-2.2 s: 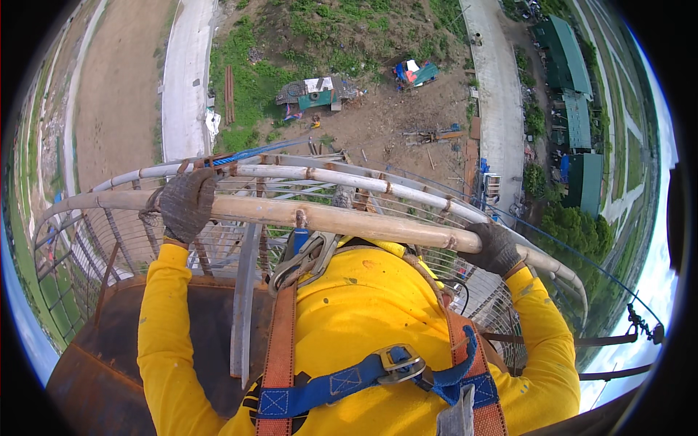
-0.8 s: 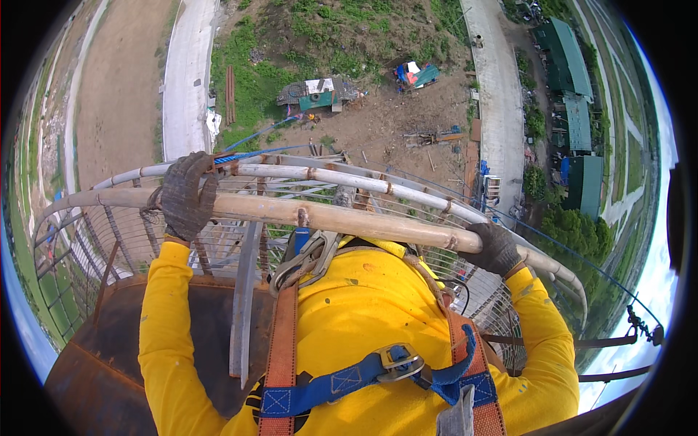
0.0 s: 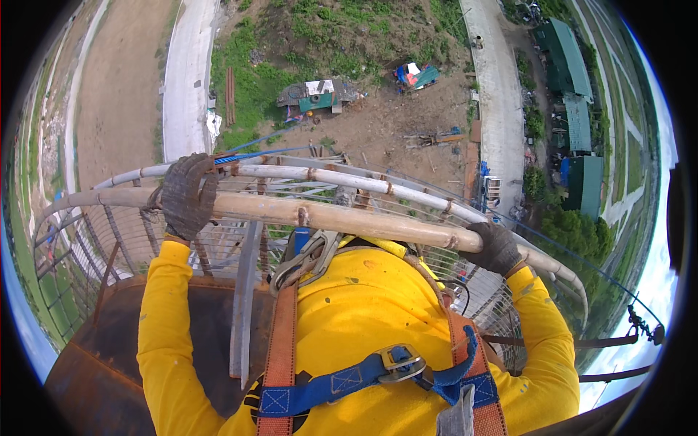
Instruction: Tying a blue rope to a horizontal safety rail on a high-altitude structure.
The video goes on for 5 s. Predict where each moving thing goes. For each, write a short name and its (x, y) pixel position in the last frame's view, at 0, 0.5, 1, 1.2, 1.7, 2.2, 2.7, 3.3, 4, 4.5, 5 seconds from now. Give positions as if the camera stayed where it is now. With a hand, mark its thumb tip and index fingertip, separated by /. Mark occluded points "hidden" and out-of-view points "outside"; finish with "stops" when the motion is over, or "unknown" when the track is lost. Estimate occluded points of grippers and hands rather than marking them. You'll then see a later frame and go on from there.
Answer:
left hand: (211, 178)/(209, 161) (213, 172)/(210, 160) (221, 158)/(217, 146) (175, 140)/(172, 124) (94, 154)/(89, 134) (150, 160)/(144, 145) (135, 146)/(139, 137) (135, 159)/(138, 152) (134, 138)/(139, 136) stops
right hand: (463, 254)/(469, 234) (462, 249)/(470, 231) (424, 219)/(435, 199) (421, 187)/(428, 182) (438, 171)/(444, 173) (456, 167)/(463, 163) (458, 177)/(462, 174) (451, 195)/(455, 190) (446, 177)/(453, 175) stops

